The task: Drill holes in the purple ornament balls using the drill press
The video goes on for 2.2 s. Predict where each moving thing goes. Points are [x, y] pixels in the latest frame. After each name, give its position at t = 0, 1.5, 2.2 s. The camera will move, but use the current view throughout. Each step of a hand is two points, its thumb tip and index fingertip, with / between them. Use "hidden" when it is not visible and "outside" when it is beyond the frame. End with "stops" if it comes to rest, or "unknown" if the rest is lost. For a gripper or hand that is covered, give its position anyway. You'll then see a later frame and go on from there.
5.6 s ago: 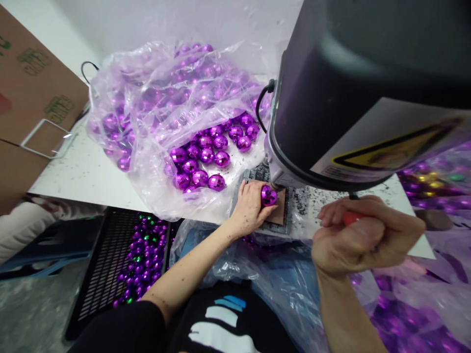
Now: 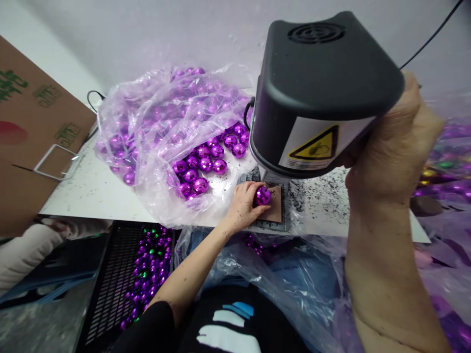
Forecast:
drill press feed lever: [390, 127] [391, 130] [347, 201]
right hand: [403, 72]/[357, 123] [408, 70]/[358, 123] [335, 199]/[336, 181]

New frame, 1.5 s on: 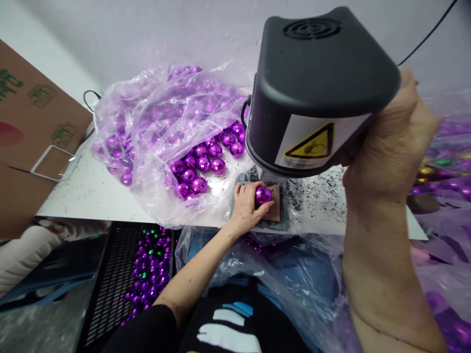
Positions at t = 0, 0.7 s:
drill press feed lever: [386, 127] [343, 200]
right hand: [403, 66]/[354, 121] [332, 198]/[332, 179]

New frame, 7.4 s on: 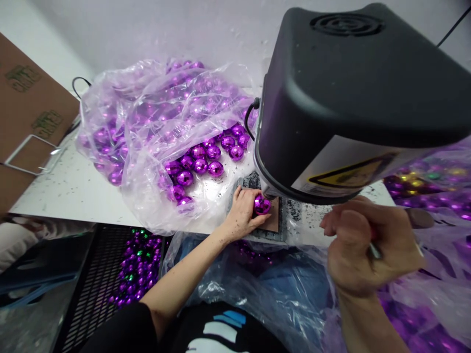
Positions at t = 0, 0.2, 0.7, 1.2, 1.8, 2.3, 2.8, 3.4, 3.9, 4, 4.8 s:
drill press feed lever: [364, 231] [361, 231] [342, 230] [330, 228] hidden hidden hidden [426, 160] [432, 140] [431, 141] [431, 146]
purple ornament ball: [262, 204] [262, 204] [262, 205] [263, 205] [237, 239] [238, 255] hidden hidden hidden hidden hidden
purple ornament ball: [216, 170] [216, 170] [216, 170] [216, 170] [216, 170] [216, 170] [217, 170] [238, 199] [245, 202] [248, 203] [263, 203]
left hand: [269, 212]/[264, 197] [268, 213]/[265, 197] [269, 213]/[264, 198] [269, 213]/[265, 195] [228, 225]/[249, 235] [232, 239]/[244, 245] [219, 174]/[220, 161] [232, 185]/[245, 196] [252, 208]/[250, 194] [256, 210]/[252, 193] [272, 212]/[264, 196]
right hand: [336, 213]/[332, 212] [334, 210]/[329, 210] [325, 217]/[318, 222] [316, 218]/[311, 215] unknown

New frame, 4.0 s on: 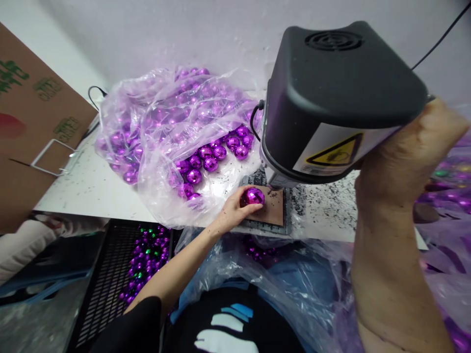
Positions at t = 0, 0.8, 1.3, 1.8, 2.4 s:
drill press feed lever: [408, 129] [409, 134] [356, 207] [341, 211] [322, 210]
purple ornament ball: [254, 198] [268, 198] stops
left hand: [262, 204]/[257, 188] [276, 206]/[269, 191] stops
right hand: [421, 79]/[371, 128] [428, 79]/[366, 124] [343, 199]/[334, 188] [330, 207]/[321, 205] [318, 208]/[308, 203]

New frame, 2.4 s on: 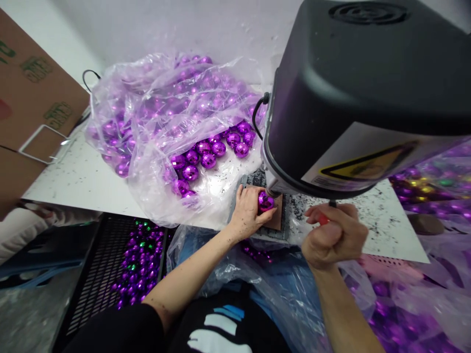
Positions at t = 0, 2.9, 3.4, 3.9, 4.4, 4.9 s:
drill press feed lever: [325, 220] hidden hidden [438, 139] [441, 133] [447, 126]
purple ornament ball: [189, 197] [236, 195] [237, 198] [254, 201] [261, 198] [255, 194]
left hand: [272, 207]/[267, 193] [227, 185]/[246, 192] [241, 202]/[237, 191] [263, 211]/[255, 190] [268, 207]/[262, 189] [261, 198]/[256, 187]

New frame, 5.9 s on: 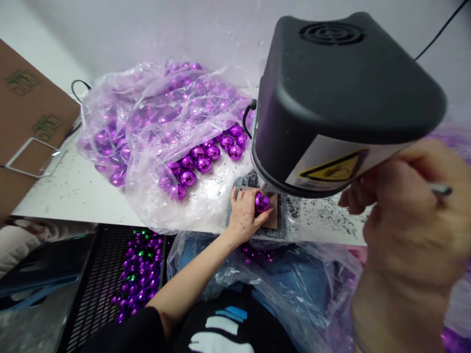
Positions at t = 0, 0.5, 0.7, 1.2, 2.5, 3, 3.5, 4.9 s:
drill press feed lever: [405, 186] [347, 228] [344, 227] [334, 228] hidden [403, 140] [398, 137] [341, 220]
purple ornament ball: [204, 165] [204, 165] [204, 165] [204, 165] [202, 168] [234, 197] [252, 203] [261, 201]
left hand: [268, 208]/[261, 193] [268, 208]/[263, 195] [268, 208]/[263, 195] [268, 209]/[263, 196] [216, 180]/[213, 166] [232, 195]/[237, 184] [260, 211]/[255, 193] [268, 206]/[261, 197]
right hand: [370, 163]/[355, 173] [331, 202]/[326, 225] [329, 207]/[324, 227] [324, 211]/[310, 210] unknown

